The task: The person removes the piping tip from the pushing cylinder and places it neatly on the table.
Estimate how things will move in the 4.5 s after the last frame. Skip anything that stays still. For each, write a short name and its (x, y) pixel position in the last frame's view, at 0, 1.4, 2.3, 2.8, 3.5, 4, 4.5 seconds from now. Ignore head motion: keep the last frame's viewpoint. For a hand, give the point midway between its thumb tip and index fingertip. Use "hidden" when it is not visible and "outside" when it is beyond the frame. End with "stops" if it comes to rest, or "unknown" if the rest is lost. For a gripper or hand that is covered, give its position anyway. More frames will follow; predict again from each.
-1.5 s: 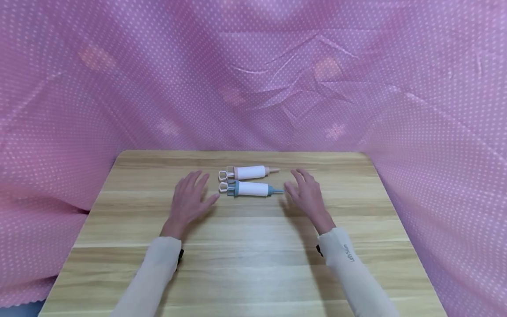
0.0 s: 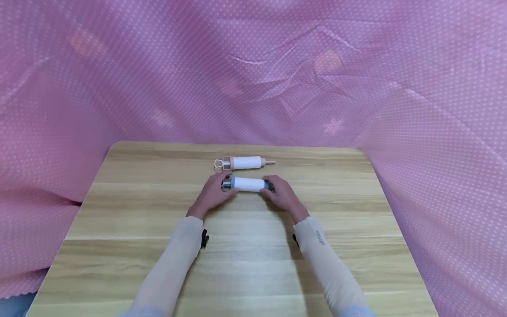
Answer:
white piping cylinder with blue collar: (244, 184) (240, 184) (242, 171) stops
blue screw ring: (267, 185) (267, 184) (273, 171) stops
blue piping tip: (273, 187) (278, 184) (283, 172) stops
left hand: (232, 180) (226, 180) (228, 169) (226, 168) stops
right hand: (258, 184) (262, 183) (266, 170) stops

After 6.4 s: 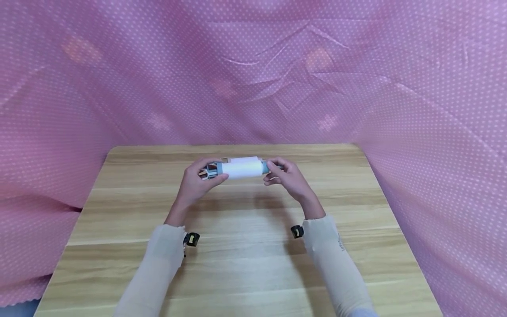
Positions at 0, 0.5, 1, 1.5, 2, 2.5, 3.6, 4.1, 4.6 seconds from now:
white piping cylinder with blue collar: (235, 170) (232, 175) (225, 177) (225, 177) (229, 179) (231, 183) (235, 186) (240, 190) (240, 190)
blue screw ring: (266, 167) (266, 168) (270, 167) (272, 170) (271, 172) (270, 175) (269, 175) (266, 175) (257, 175)
left hand: (221, 168) (220, 167) (217, 169) (216, 175) (218, 179) (221, 182) (223, 182) (216, 177) (233, 174)
right hand: (262, 164) (262, 166) (268, 165) (269, 168) (268, 171) (269, 172) (267, 173) (263, 173) (255, 173)

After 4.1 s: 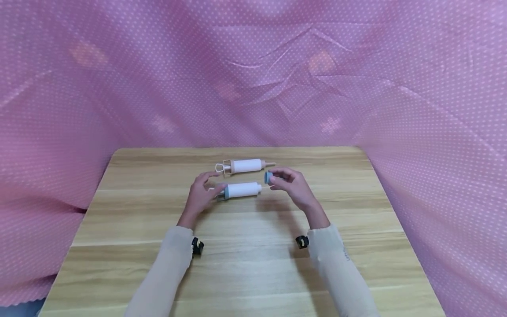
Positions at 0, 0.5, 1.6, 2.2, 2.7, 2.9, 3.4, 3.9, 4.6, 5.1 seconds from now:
blue screw ring: (269, 178) (259, 178) (253, 181) (249, 179) (249, 178) (248, 178) (251, 180) stops
blue piping tip: hidden hidden (266, 182) (257, 181) (258, 180) (258, 180) (258, 180) (246, 182) stops
left hand: (219, 179) (235, 176) (249, 182) stops
right hand: (266, 176) (257, 176) (250, 181) (254, 180) (259, 179) (261, 178) (259, 178) (253, 180) stops

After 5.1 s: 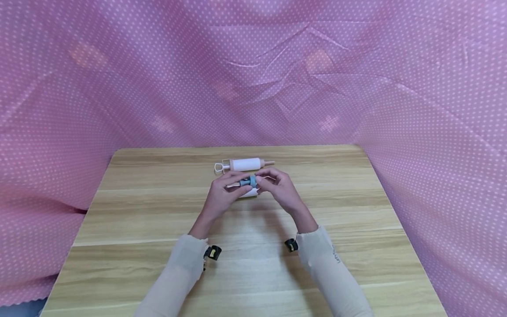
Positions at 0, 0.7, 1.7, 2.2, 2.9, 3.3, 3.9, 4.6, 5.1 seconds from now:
blue screw ring: (253, 180) (254, 179) (252, 179) (253, 181) (255, 181) (258, 182) (268, 180) (276, 181) (282, 181)
blue piping tip: (245, 182) (246, 181) (244, 180) (244, 181) (240, 181) (236, 181) (222, 179) (211, 182) (196, 184)
left hand: (246, 181) (247, 180) (245, 180) (244, 180) (237, 177) (230, 180) (216, 179) (203, 181) (189, 183)
right hand: (252, 177) (249, 178) (247, 178) (248, 178) (250, 178) (253, 178) (263, 178) (271, 180) (277, 179)

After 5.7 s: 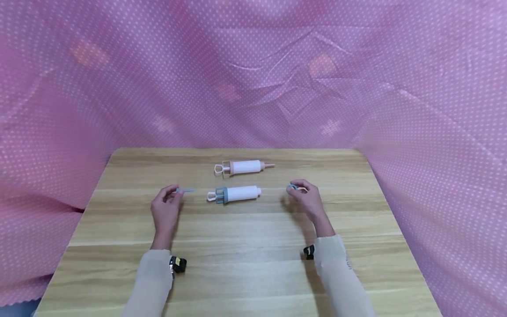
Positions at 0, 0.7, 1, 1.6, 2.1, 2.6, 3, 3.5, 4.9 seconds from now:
blue screw ring: (291, 188) (302, 192) (303, 195) stops
blue piping tip: (185, 191) (177, 194) stops
left hand: (177, 189) (168, 192) (167, 193) (166, 194) (165, 195) (166, 194) (166, 185) (189, 172) (220, 160)
right hand: (285, 186) (296, 189) (297, 191) (298, 193) (297, 193) (299, 191) (299, 182) (284, 176) (259, 162)

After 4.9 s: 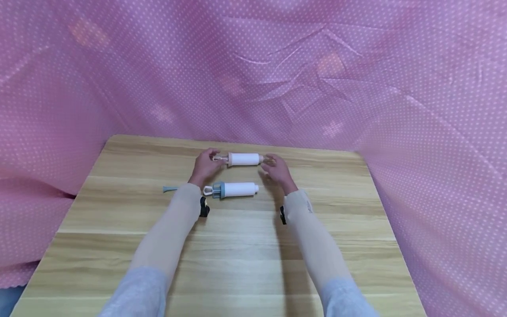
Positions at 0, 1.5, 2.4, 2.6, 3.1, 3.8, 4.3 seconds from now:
white piping syringe with pink ends: (242, 159) (242, 158) (241, 174) (240, 181) (241, 179) stops
left hand: (219, 156) (222, 158) (220, 172) (220, 177) (221, 177) stops
right hand: (259, 160) (259, 157) (261, 172) (261, 178) (265, 176) stops

